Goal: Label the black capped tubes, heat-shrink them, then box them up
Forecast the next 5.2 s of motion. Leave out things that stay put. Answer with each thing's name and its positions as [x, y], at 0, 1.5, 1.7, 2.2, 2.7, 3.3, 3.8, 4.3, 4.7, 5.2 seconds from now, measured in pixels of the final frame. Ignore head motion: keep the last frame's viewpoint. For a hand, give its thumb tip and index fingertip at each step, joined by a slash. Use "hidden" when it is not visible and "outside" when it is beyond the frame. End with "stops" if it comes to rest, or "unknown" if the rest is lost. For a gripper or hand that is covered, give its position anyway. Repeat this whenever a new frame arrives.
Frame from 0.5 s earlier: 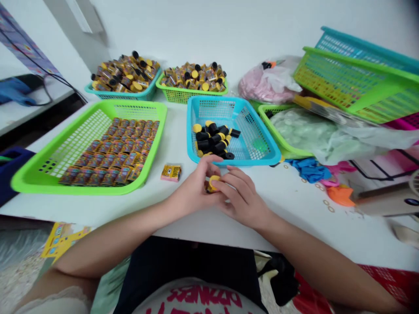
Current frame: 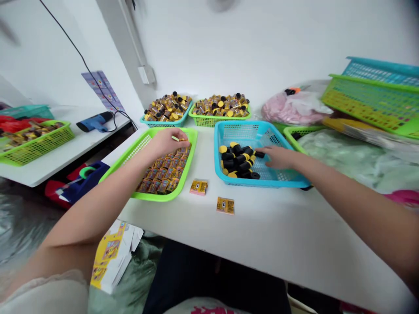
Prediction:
black tube with yellow cap: [260, 154] [285, 168] [281, 175] [269, 189] [263, 190] [250, 196] [249, 196] [245, 198] [234, 189] [166, 131]
yellow printed label sleeve: [226, 205] [226, 205] [236, 202] [250, 198] [245, 196] [239, 200] [247, 203] [237, 197] [230, 193] hidden
left hand: [190, 144]/[185, 142] [221, 215]/[238, 205] [243, 211]/[251, 203] [243, 198]/[241, 177] [237, 194]/[236, 171] [249, 210]/[248, 173] [256, 206]/[235, 162] [255, 210]/[235, 164] [243, 199]/[239, 183] [179, 137]/[175, 137]
right hand: [266, 162]/[256, 151] [281, 176]/[292, 165] [278, 182]/[287, 164] [276, 189]/[268, 176] [268, 193]/[264, 180] [253, 207]/[253, 187] [247, 208]/[248, 188] [246, 214]/[246, 196] [244, 199]/[251, 171] [260, 166]/[249, 160]

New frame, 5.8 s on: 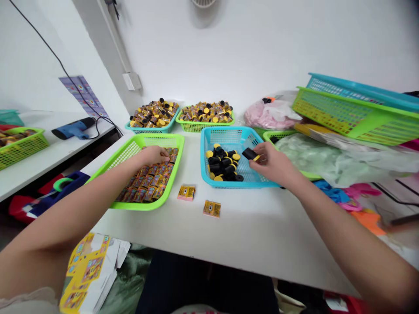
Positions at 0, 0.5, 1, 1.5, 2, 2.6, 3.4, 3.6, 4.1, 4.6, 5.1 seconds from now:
black tube with yellow cap: [251, 154] [253, 172] [255, 176] [250, 188] [245, 194] [234, 198] [230, 199] [224, 202] [222, 204] [223, 211] [209, 202]
yellow printed label sleeve: [211, 208] [211, 208] [217, 210] [233, 204] [230, 200] [221, 198] hidden hidden hidden hidden [207, 206]
left hand: [170, 158]/[169, 158] [211, 225]/[224, 220] [215, 211]/[231, 200] [233, 200]/[229, 179] [229, 198]/[222, 172] [234, 209]/[221, 173] [237, 209]/[220, 167] [241, 211]/[228, 178] [239, 220]/[232, 184] [242, 234]/[235, 193] [216, 211]/[211, 189]
right hand: [251, 163]/[251, 151] [255, 179]/[256, 167] [259, 183]/[260, 169] [256, 187]/[250, 178] [250, 193]/[244, 185] [238, 205]/[237, 193] [232, 223]/[232, 202] [227, 215]/[224, 196] [222, 224]/[221, 206] [229, 232]/[225, 213] [222, 216]/[226, 187]

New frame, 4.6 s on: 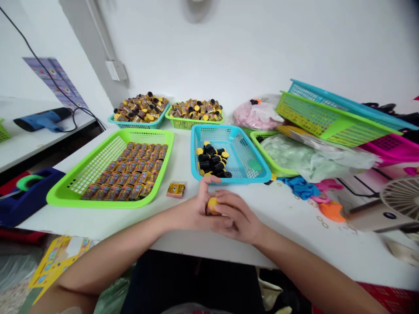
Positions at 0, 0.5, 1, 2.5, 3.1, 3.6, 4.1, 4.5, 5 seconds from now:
black tube with yellow cap: [213, 206] [199, 197] hidden hidden hidden hidden hidden hidden hidden
black tube with yellow cap: hidden hidden hidden [239, 178] [232, 191] [225, 198] [222, 200] [219, 196] [216, 203]
yellow printed label sleeve: hidden hidden [200, 204] [221, 202] [220, 200] [216, 203] [210, 205] [219, 205] [201, 197]
left hand: [230, 227]/[224, 188] [206, 206]/[201, 185] [150, 156]/[145, 153] [226, 205]/[225, 201] [216, 201]/[217, 180] [226, 208]/[218, 175] [220, 210]/[217, 171] [227, 203]/[211, 168] [231, 217]/[223, 178]
right hand: [217, 226]/[214, 208] [211, 211]/[216, 183] [223, 184]/[226, 180] [239, 185]/[244, 173] [237, 187]/[232, 183] [226, 206]/[226, 190] [229, 206]/[223, 191] [217, 214]/[216, 189] [217, 219]/[214, 205]

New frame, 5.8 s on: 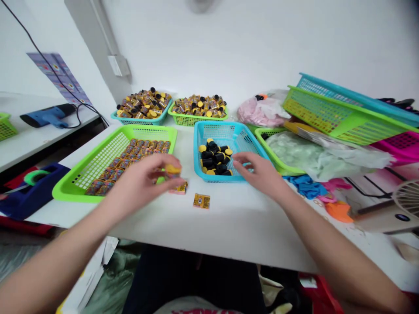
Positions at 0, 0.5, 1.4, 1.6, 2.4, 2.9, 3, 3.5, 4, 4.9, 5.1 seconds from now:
black tube with yellow cap: hidden [221, 169] [243, 166] [243, 166] [240, 182] [231, 185] [229, 187] [228, 183] [231, 182] [221, 194] [223, 198]
yellow printed label sleeve: [202, 201] [202, 201] [202, 204] [205, 201] [223, 190] [215, 188] [213, 189] [214, 185] [213, 185] [213, 195] [217, 197]
right hand: [230, 169]/[229, 161] [225, 173]/[229, 172] [242, 172]/[243, 161] [243, 172]/[244, 160] [249, 179]/[241, 172] [235, 191]/[233, 179] [234, 194]/[232, 181] [236, 178]/[231, 178] [237, 175]/[232, 183] [224, 200]/[221, 187] [232, 198]/[226, 193]

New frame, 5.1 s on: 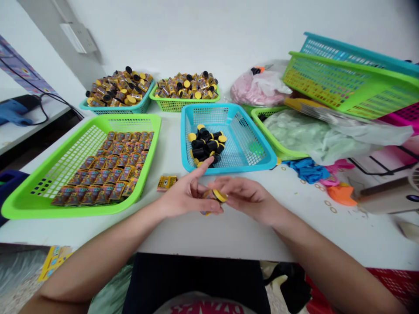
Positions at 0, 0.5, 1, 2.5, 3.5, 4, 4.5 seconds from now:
black tube with yellow cap: [217, 197] [211, 191] [204, 196] hidden hidden hidden hidden
black tube with yellow cap: hidden hidden hidden [242, 144] [236, 160] [236, 160] [242, 158]
yellow printed label sleeve: hidden hidden hidden [193, 200] [195, 244] [197, 222] [220, 176]
left hand: [219, 209]/[210, 156] [226, 202]/[198, 155] [223, 204]/[195, 153] [116, 134]/[118, 129] [190, 276]/[201, 256] [185, 218]/[188, 227] [216, 172]/[213, 182]
right hand: [226, 198]/[218, 193] [211, 206]/[208, 187] [211, 206]/[200, 205] [243, 145]/[244, 135] [237, 166]/[233, 159] [237, 167]/[233, 160] [248, 164]/[249, 147]

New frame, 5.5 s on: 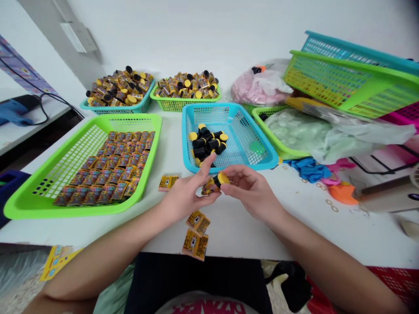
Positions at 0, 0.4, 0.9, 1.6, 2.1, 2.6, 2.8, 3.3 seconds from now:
black tube with yellow cap: [219, 181] [222, 185] [212, 182] [202, 196] [95, 130] hidden hidden hidden
black tube with yellow cap: hidden hidden hidden hidden [213, 145] [249, 140] [247, 149] [245, 155]
yellow printed label sleeve: [209, 186] [210, 192] [208, 187] [196, 204] hidden hidden hidden hidden
yellow printed label sleeve: [195, 245] [195, 245] [195, 245] [195, 245] [195, 245] [195, 245] [195, 245] [188, 225]
left hand: [217, 192]/[214, 153] [218, 195]/[228, 166] [225, 195]/[187, 141] [218, 209]/[224, 173] [104, 133]/[98, 128] [108, 139]/[109, 131] [175, 229]/[196, 220] [191, 249]/[200, 238]
right hand: [222, 187]/[225, 174] [225, 191]/[224, 175] [213, 201]/[211, 180] [204, 217]/[200, 199] [218, 149]/[210, 143] [248, 148]/[251, 135] [246, 155]/[249, 143] [245, 164]/[247, 149]

